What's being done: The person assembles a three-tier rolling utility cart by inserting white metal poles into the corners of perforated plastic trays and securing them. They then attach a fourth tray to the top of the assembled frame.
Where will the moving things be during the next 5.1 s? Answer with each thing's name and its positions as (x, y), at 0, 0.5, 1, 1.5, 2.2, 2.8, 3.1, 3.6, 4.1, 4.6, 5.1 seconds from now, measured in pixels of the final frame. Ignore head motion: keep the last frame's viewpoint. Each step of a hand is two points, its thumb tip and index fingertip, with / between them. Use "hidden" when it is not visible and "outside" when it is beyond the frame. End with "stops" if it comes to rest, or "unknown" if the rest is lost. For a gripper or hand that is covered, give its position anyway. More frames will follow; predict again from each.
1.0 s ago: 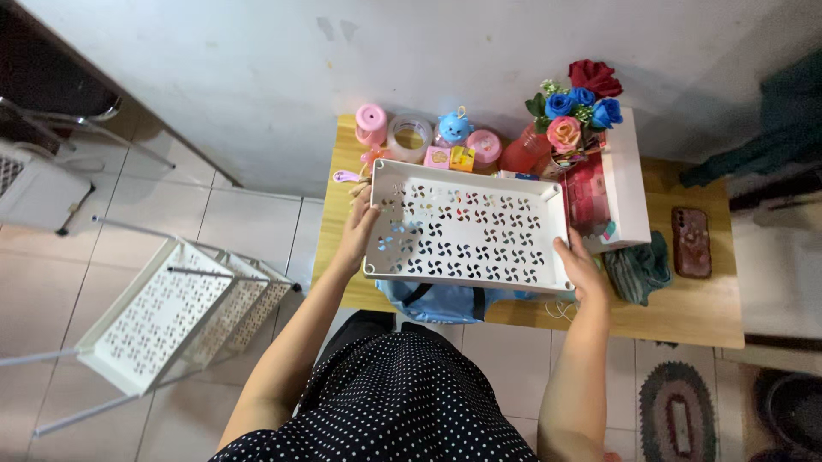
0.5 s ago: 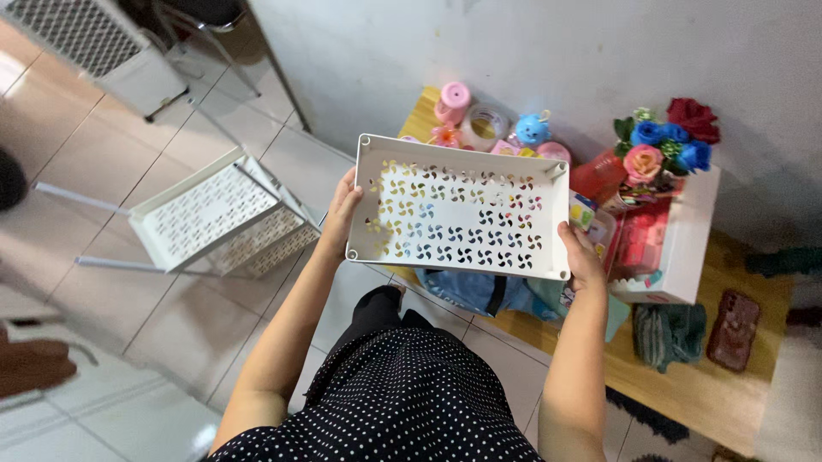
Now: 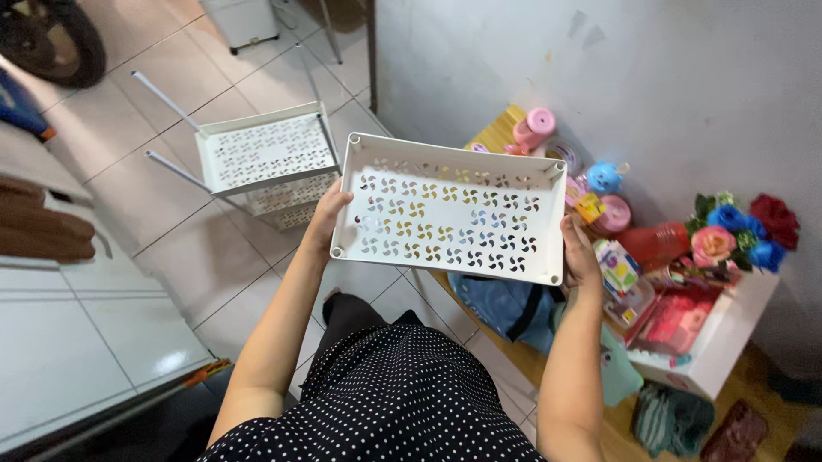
white perforated plastic tray: (450, 212) (308, 199) (200, 168) (185, 130) (185, 96) (182, 98) (178, 98) (181, 108) (187, 111) (175, 108) (168, 121)
left hand: (351, 197)/(361, 175) (200, 209)/(213, 187) (91, 183)/(106, 165) (76, 138)/(84, 125) (80, 100)/(86, 94) (79, 97)/(90, 91) (77, 94)/(87, 89) (91, 110)/(102, 104) (105, 115)/(108, 112) (217, 55)/(211, 28) (224, 69)/(239, 70)
right hand: (568, 218)/(549, 215) (411, 138)/(398, 137) (293, 98)/(288, 110) (270, 63)/(269, 78) (259, 38)/(258, 56) (260, 42)/(263, 60) (262, 45)/(266, 61) (258, 52)/(258, 64) (258, 52)/(258, 65) (262, 63)/(258, 70) (255, 91)/(253, 85)

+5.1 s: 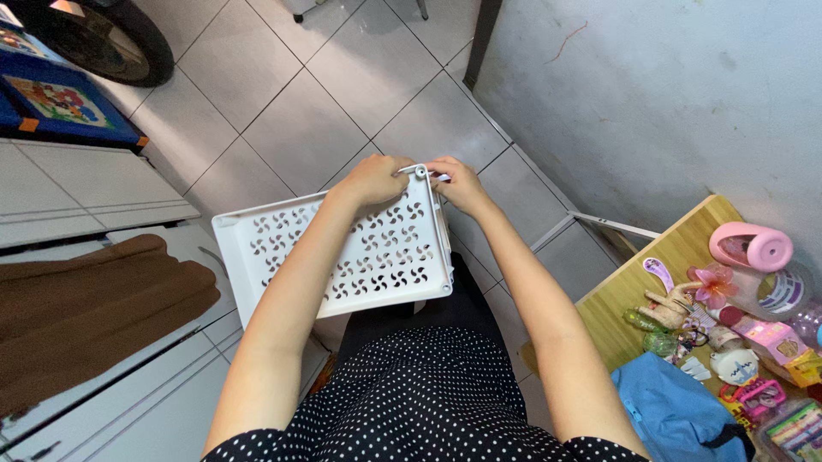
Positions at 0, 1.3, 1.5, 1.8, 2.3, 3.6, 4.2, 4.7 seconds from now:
white perforated plastic tray: (334, 246) (326, 248) (306, 247) (320, 178) (295, 173) (328, 172) (323, 224) (322, 247)
white tiered cart frame with metal poles: hidden (437, 242) (420, 244) (296, 223) (277, 233) (285, 262) (286, 282) (300, 298)
left hand: (404, 179)/(418, 169) (396, 182)/(407, 178) (383, 186)/(395, 183) (383, 191)/(400, 178) (379, 177)/(394, 168) (367, 302)/(382, 302) (338, 307)/(354, 301) (332, 310)/(344, 292)
right hand: (427, 181)/(421, 168) (417, 187)/(413, 172) (405, 193)/(405, 180) (404, 202)/(398, 184) (399, 206)/(396, 147) (415, 199)/(411, 179) (402, 242)/(397, 216) (385, 247)/(383, 225)

